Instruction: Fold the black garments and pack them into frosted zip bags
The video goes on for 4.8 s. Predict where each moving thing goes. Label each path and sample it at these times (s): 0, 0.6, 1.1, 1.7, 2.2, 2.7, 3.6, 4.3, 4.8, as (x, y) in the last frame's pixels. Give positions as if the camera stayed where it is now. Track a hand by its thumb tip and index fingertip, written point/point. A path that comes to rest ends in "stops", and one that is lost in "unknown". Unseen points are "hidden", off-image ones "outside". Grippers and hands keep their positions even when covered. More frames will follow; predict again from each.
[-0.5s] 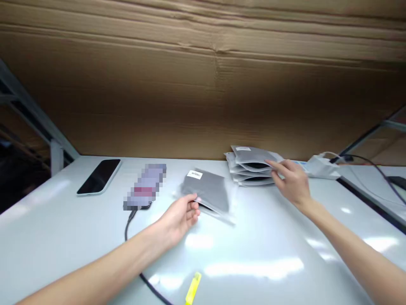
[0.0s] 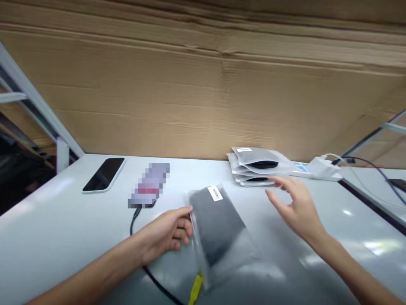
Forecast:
frosted zip bag with label: (220, 232) (223, 236) (252, 264) (320, 237) stops
black garment: (216, 225) (217, 234) (227, 268) (206, 246) (215, 237) (209, 228) (213, 240) (217, 233) (210, 259)
left hand: (193, 207)/(194, 222) (214, 214)/(211, 230) (216, 247)/(202, 248) (189, 211)/(164, 243) (183, 212)/(165, 232) (193, 238)/(198, 235) (182, 210)/(182, 214) (176, 237)/(180, 230) unknown
right hand: (268, 189)/(265, 179) (241, 227)/(232, 216) (275, 245)/(260, 233) (319, 257)/(315, 237) (252, 234)/(248, 218) (232, 238)/(226, 219) (256, 236)/(251, 218) (280, 270)/(272, 272) (246, 243)/(234, 227)

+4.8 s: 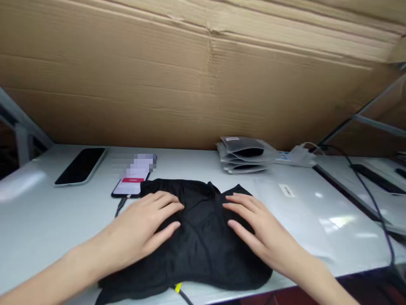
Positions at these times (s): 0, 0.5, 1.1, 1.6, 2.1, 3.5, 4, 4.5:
black garment: (197, 239) (196, 238) (195, 233) (200, 228) (201, 226) (198, 216) (203, 214) (212, 216)
right hand: (232, 223)/(221, 210) (212, 201)/(212, 184) (245, 196)/(242, 184) (238, 186)/(236, 182) (217, 174)/(223, 182) (264, 256)/(262, 254) (272, 244)/(273, 248) (277, 209)/(280, 213)

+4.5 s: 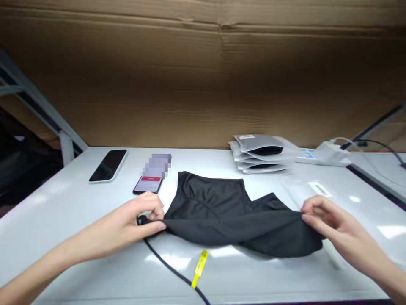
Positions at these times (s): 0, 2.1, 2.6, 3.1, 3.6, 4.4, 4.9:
black garment: (227, 217) (225, 238) (227, 229) (220, 223) (231, 226) (226, 224) (227, 216)
left hand: (163, 222)/(157, 228) (169, 241)/(166, 241) (187, 192)/(189, 181) (178, 211)/(175, 213) (242, 257)/(249, 220) (241, 256)/(247, 217) (250, 245)/(248, 209)
right hand: (301, 214)/(304, 218) (309, 269)/(303, 268) (261, 200)/(253, 191) (260, 216)/(246, 216) (298, 217)/(293, 205) (304, 244)/(291, 237) (310, 229)/(307, 224)

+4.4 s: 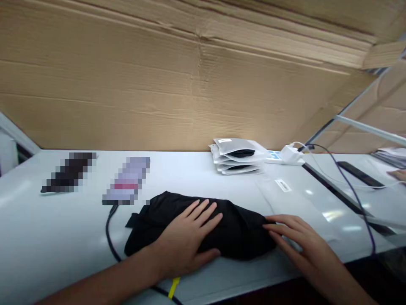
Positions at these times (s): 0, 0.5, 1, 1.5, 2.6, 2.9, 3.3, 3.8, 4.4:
black garment: (204, 226) (206, 218) (207, 220) (206, 221) (198, 216) (202, 217) (198, 210) (184, 215) (193, 208)
left hand: (217, 255)/(224, 216) (225, 243)/(225, 209) (225, 242)/(224, 209) (224, 244)/(223, 209) (179, 205)/(182, 204) (170, 209)/(170, 214) (168, 185)/(168, 193) (179, 206)/(178, 200) (184, 207)/(183, 192)
right hand: (270, 235)/(260, 230) (274, 221)/(273, 217) (274, 223)/(274, 225) (269, 213)/(273, 214) (222, 215)/(220, 199) (236, 214)/(239, 198) (218, 200)/(220, 175) (202, 208)/(201, 197) (201, 217)/(196, 198)

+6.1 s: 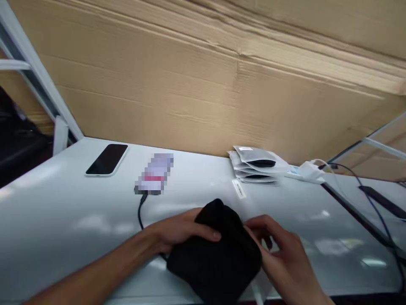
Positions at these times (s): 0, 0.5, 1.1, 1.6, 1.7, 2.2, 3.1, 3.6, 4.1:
frosted zip bag with label: (251, 212) (219, 212) (212, 198) (194, 177) (194, 177) (208, 179) (228, 195) (226, 202) (219, 210)
black garment: (216, 252) (207, 264) (201, 255) (203, 233) (204, 230) (204, 234) (199, 220) (202, 213) (209, 206)
left hand: (223, 240)/(233, 228) (227, 240)/(235, 239) (224, 221)/(224, 212) (214, 203)/(214, 191) (216, 204)/(214, 194) (215, 207)/(214, 194) (202, 188)/(211, 197) (206, 194)/(212, 199) (214, 197)/(213, 195)
right hand: (246, 226)/(246, 236) (239, 240)/(237, 253) (229, 235)/(230, 245) (246, 191)/(234, 203) (240, 188)/(230, 203) (229, 195)/(233, 207) (235, 226)/(243, 249) (230, 236)/(235, 262) (222, 245)/(226, 272)

